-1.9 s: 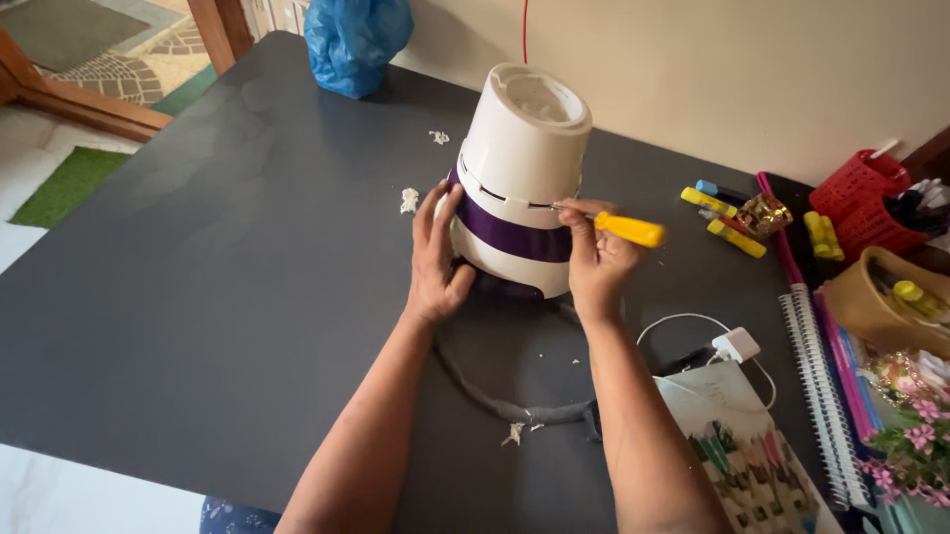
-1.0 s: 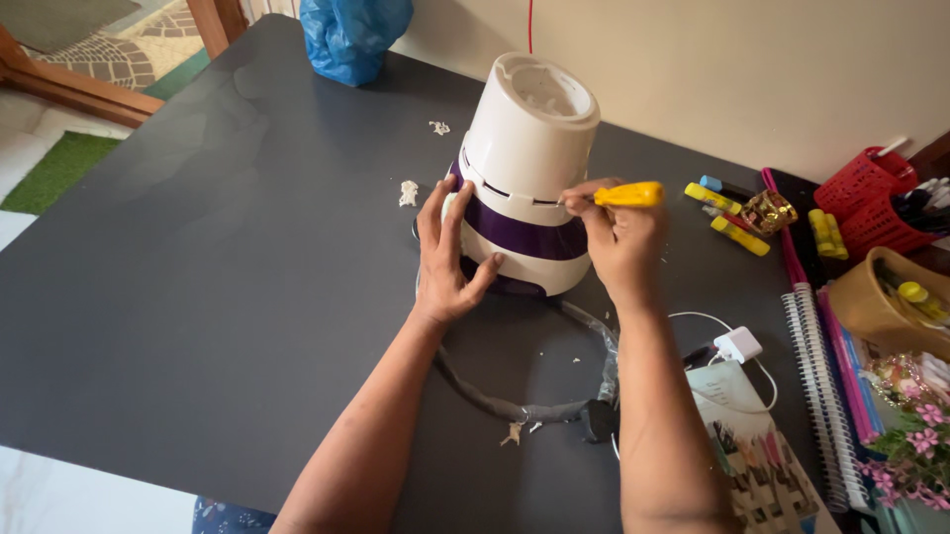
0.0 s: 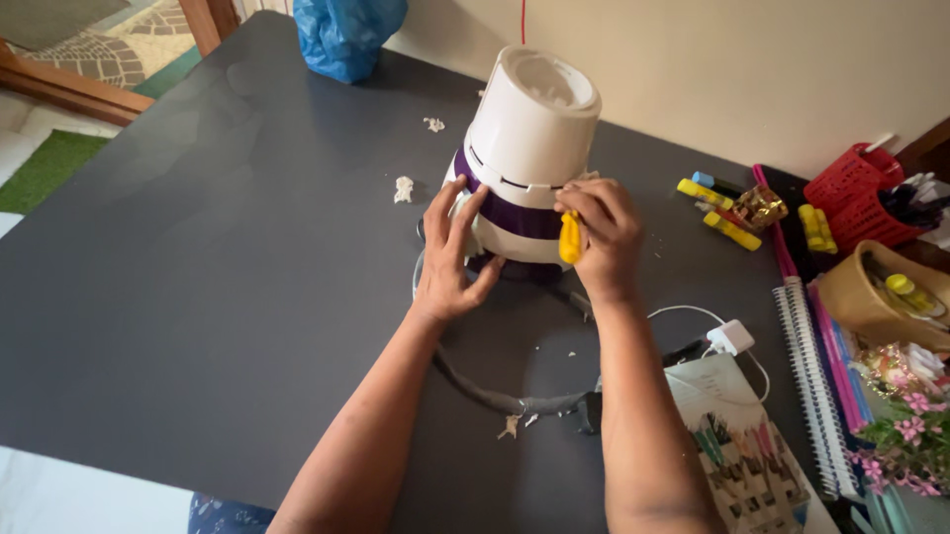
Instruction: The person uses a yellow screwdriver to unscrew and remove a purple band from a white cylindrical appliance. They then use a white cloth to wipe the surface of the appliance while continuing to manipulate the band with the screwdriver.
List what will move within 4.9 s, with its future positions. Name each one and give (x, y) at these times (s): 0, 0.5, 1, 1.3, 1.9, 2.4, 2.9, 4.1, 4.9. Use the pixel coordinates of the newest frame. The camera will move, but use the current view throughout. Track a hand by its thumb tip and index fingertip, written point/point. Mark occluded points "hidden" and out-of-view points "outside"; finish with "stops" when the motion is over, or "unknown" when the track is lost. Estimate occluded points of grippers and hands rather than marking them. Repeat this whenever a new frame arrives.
yellow screwdriver: (570, 231) (678, 198) (650, 190) (652, 188) (661, 183) (645, 181) (644, 195) (649, 207) (632, 196)
left hand: (498, 263)/(480, 191) (468, 263)/(482, 190) stops
right hand: (569, 200)/(566, 196) (625, 187)/(621, 185) (597, 184)/(592, 182) (595, 185)/(592, 183) (603, 177)/(597, 176) (589, 180)/(586, 177) (592, 185)/(589, 182) (595, 188)/(591, 185) (585, 187)/(580, 188)

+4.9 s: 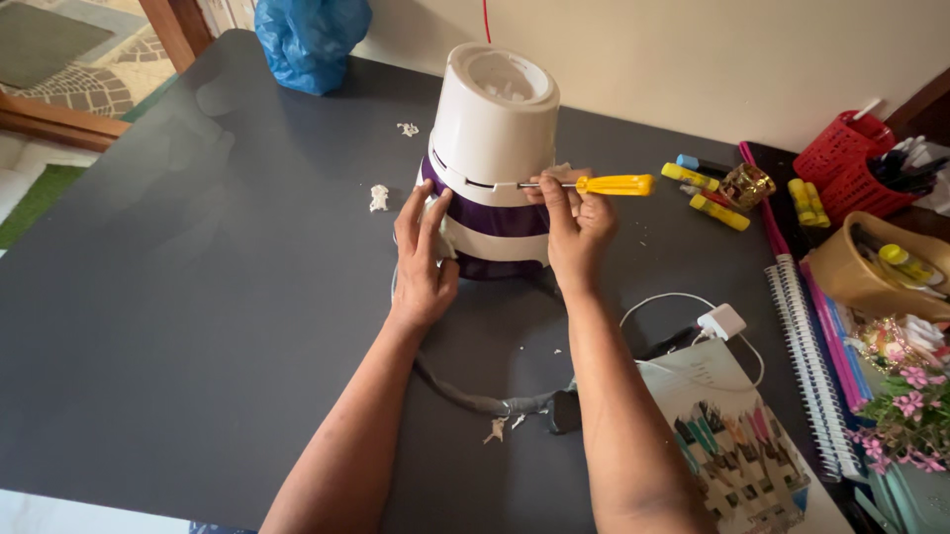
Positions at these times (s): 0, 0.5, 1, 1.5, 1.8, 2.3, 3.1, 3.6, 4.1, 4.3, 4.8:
yellow screwdriver: (598, 185) (601, 182) (551, 202) (646, 208) (642, 208) (639, 205) (639, 207) (640, 205) (640, 209) (637, 206) (648, 213)
white cloth: (442, 237) (443, 237) (444, 238) (452, 206) (545, 185) (551, 201) (541, 194) (432, 214) (517, 178) (525, 124) hidden
left hand: (438, 264)/(446, 192) (439, 263)/(447, 191) (438, 262)/(447, 191) (453, 226)/(451, 191) (532, 215)/(544, 185) (540, 208)/(553, 184) (534, 217)/(552, 182) (434, 213)/(426, 198) (501, 191)/(528, 163) (519, 162)/(539, 122) (566, 239)/(571, 210)
right hand: (550, 180)/(547, 181) (552, 179)/(550, 180) (547, 182)/(546, 184) (618, 201)/(594, 200) (608, 202)/(583, 192) (606, 203)/(582, 190) (603, 203)/(583, 194) (606, 200)/(586, 206) (607, 201)/(586, 201) (608, 202)/(583, 206) (626, 212)/(590, 210)

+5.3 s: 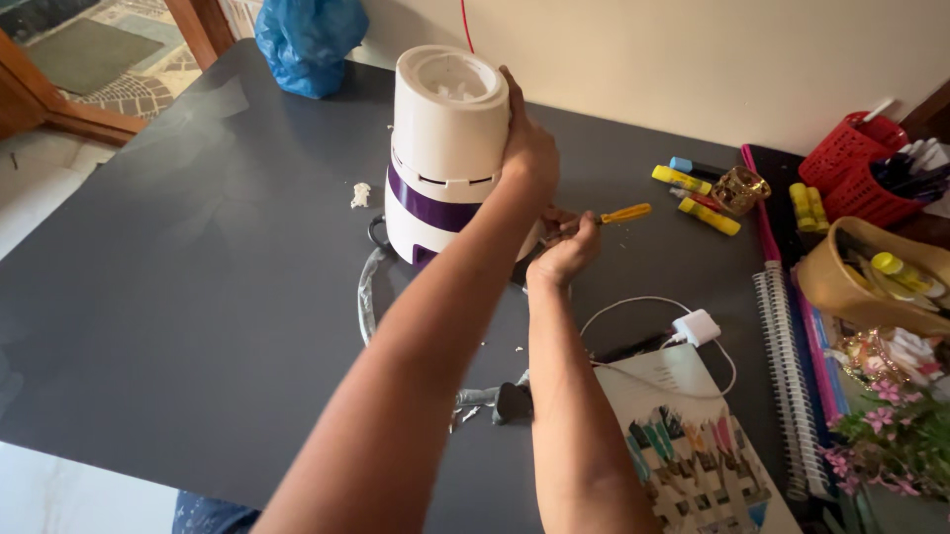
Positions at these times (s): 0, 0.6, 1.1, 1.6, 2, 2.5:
yellow screwdriver: (615, 217) (618, 213) (570, 179) (552, 185) (540, 166) (560, 176)
white cloth: hidden (485, 232) (414, 213) stops
left hand: (531, 173)/(522, 158) (479, 269)/(509, 245) (420, 238)/(432, 223) stops
right hand: (594, 218)/(572, 224) (601, 211)/(574, 222) (522, 171)/(513, 177) (500, 174)/(495, 180) (496, 176)/(492, 184) (504, 174)/(501, 176)

